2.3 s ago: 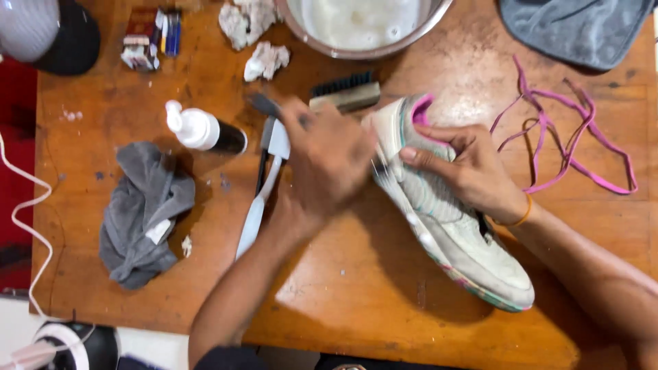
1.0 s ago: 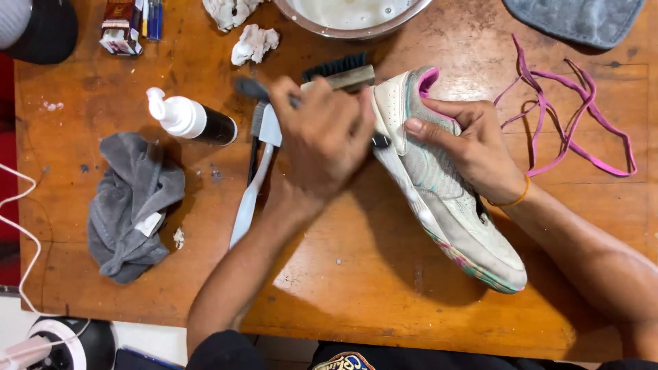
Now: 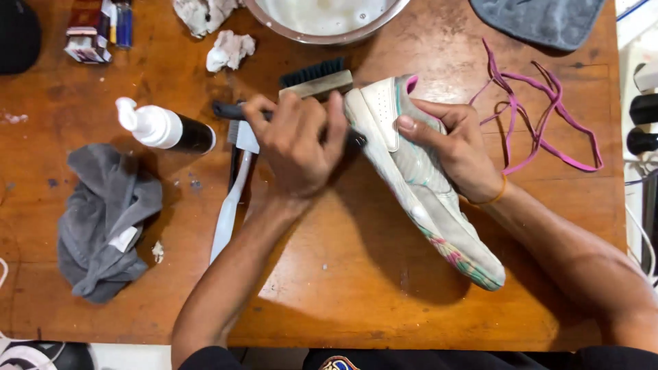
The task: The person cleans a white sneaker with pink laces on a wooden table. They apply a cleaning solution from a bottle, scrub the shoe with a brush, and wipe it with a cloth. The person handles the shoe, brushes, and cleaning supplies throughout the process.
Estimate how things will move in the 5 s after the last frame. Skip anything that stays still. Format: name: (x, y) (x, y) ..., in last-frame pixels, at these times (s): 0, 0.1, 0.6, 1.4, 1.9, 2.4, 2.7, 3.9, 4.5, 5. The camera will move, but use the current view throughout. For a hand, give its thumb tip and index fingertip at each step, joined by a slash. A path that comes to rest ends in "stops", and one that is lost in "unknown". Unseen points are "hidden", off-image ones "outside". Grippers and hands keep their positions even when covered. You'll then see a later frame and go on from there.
black long-handled brush: (290, 122) (324, 167) (335, 161) (338, 155) (321, 135) (312, 137) (308, 133) (337, 156) (328, 143) (337, 155)
left hand: (348, 118)/(335, 149) (367, 131)/(348, 165) (374, 135)/(353, 172) (378, 133)/(356, 167) (368, 129)/(353, 164) (370, 129)/(351, 163) (371, 128)/(350, 159) (393, 150)/(369, 179) (395, 146)/(376, 174) (411, 163)/(386, 190)
right hand: (394, 126)/(389, 109) (392, 127)/(388, 109) (384, 126)/(383, 103) (412, 121)/(392, 109) (404, 123)/(384, 113) (390, 131)/(384, 110) (389, 126)/(382, 111) (398, 110)/(393, 97) (398, 106)/(400, 83) (397, 108)/(393, 103)

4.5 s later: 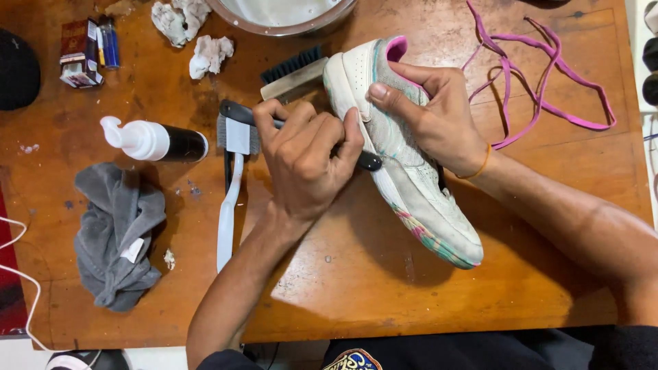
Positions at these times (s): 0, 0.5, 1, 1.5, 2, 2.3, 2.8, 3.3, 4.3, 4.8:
black long-handled brush: (301, 135) (311, 145) (323, 152) (336, 157) (340, 173) (330, 160) (346, 172) (332, 167) (312, 161) (314, 167)
left hand: (369, 128)/(357, 160) (388, 145)/(369, 175) (396, 150)/(376, 176) (404, 163)/(385, 187) (407, 164)/(377, 197) (398, 163)/(379, 195) (400, 171)/(374, 204) (383, 154)/(364, 190) (380, 156)/(365, 190) (388, 157)/(372, 190)
right hand: (373, 86)/(376, 61) (371, 88)/(369, 83) (370, 90)/(368, 75) (368, 92)/(366, 84) (370, 91)/(367, 77) (368, 91)/(369, 68) (379, 91)/(364, 78) (387, 91)/(370, 79) (374, 98)/(364, 80) (368, 105)/(362, 83)

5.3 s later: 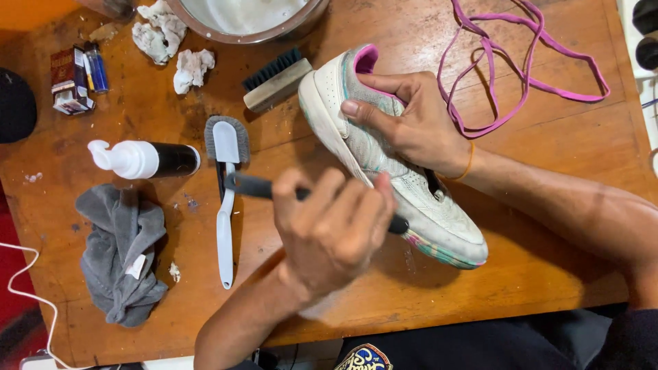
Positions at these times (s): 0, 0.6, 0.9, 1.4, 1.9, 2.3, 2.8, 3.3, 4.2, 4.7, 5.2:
black long-handled brush: (317, 200) (325, 184) (315, 176) (269, 146) (264, 136) (263, 134) (267, 125) (240, 159) (261, 172) (282, 193) (306, 215)
left hand: (379, 165)/(365, 208) (386, 165)/(370, 197) (376, 158)/(362, 193) (307, 107)/(298, 155) (294, 101)/(297, 141) (290, 103)/(296, 133) (279, 112)/(272, 75) (262, 149)/(293, 104) (294, 146)/(327, 98) (323, 160)/(345, 128) (341, 185)/(364, 164)
right hand: (344, 107)/(341, 83) (348, 103)/(341, 85) (347, 102)/(342, 85) (353, 98)/(340, 87) (358, 96)/(350, 77) (363, 102)/(354, 92) (360, 101)/(351, 98) (357, 95)/(350, 104) (355, 97)/(347, 102) (357, 98)/(348, 105) (354, 100)/(349, 108)

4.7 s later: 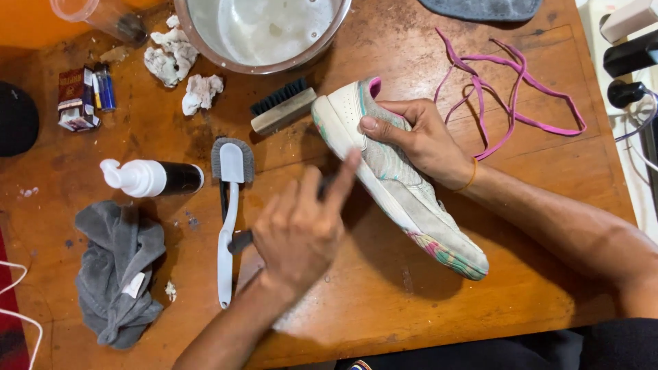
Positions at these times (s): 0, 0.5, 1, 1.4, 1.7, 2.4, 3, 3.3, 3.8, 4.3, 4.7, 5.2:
white sneaker with pink lining: (397, 184) (398, 188) (397, 188) (396, 186) (394, 189) (393, 192) (392, 191) (393, 191) (390, 192) (393, 187) (391, 194) (391, 197)
black long-handled brush: (288, 212) (312, 233) (318, 255) (296, 207) (314, 238) (313, 237) (302, 229) (307, 238) (267, 207) (289, 188) (282, 184) (308, 208)
left hand: (327, 180)/(351, 152) (345, 204)/(369, 186) (370, 224)/(391, 208) (369, 211)/(380, 195) (381, 232)/(403, 217) (376, 231)/(414, 224) (378, 235)/(401, 228) (376, 229)/(397, 218) (337, 196)/(354, 186) (353, 192)/(345, 183) (355, 176)/(342, 207) (366, 177)/(350, 206)
right hand: (361, 124)/(352, 129) (358, 126)/(352, 132) (358, 129)/(367, 147) (349, 135)/(341, 136) (344, 141)/(339, 144) (339, 148)/(335, 148) (344, 139)/(340, 142) (343, 142)/(341, 145) (342, 144)/(346, 154) (348, 135)/(368, 152) (343, 141)/(358, 156) (340, 143)/(367, 160)

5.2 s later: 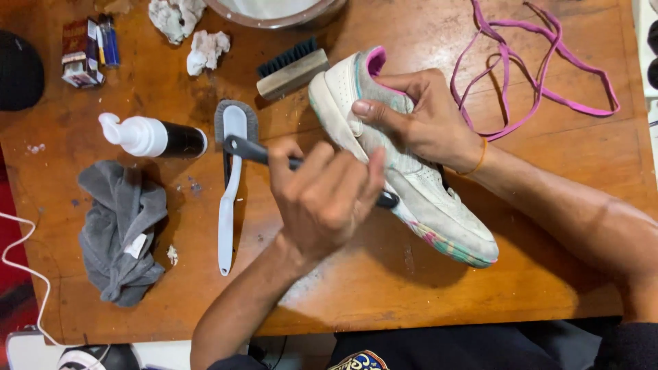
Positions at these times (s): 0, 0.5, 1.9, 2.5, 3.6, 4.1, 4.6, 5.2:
black long-handled brush: (311, 172) (320, 181) (297, 167) (273, 138) (269, 143) (281, 145) (296, 153) (280, 141)
left hand: (376, 142)/(357, 173) (391, 153)/(370, 188) (345, 137)/(341, 164) (324, 106)/(317, 141) (320, 108)/(314, 143) (334, 116)/(324, 150) (343, 130)/(331, 162) (334, 128)/(329, 158)
right hand: (351, 103)/(379, 125) (353, 105)/(370, 127) (350, 107)/(373, 125) (348, 109)/(356, 120) (344, 112)/(353, 125) (347, 110)/(378, 123) (355, 100)/(344, 102) (360, 102)/(351, 110)

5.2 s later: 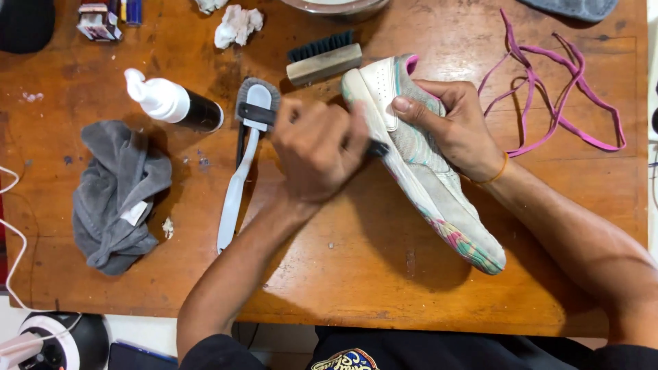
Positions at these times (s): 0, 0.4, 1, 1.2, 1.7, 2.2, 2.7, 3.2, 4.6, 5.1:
black long-handled brush: (314, 128) (350, 175) (341, 159) (351, 179) (335, 162) (328, 154) (361, 190) (347, 174) (336, 147) (352, 179)
left hand: (371, 124)/(357, 153) (392, 155)/(371, 185) (392, 151)/(372, 181) (398, 159)/(376, 188) (392, 146)/(372, 173) (394, 149)/(378, 175) (423, 171)/(399, 198) (402, 151)/(375, 184) (392, 136)/(367, 174) (409, 161)/(383, 196)
right hand: (393, 103)/(383, 109) (392, 104)/(384, 106) (395, 103)/(389, 111) (392, 99)/(387, 113) (391, 99)/(385, 113) (390, 102)/(384, 116) (390, 107)/(384, 116) (391, 111)/(386, 110) (392, 119)/(384, 109) (391, 112)/(380, 101)

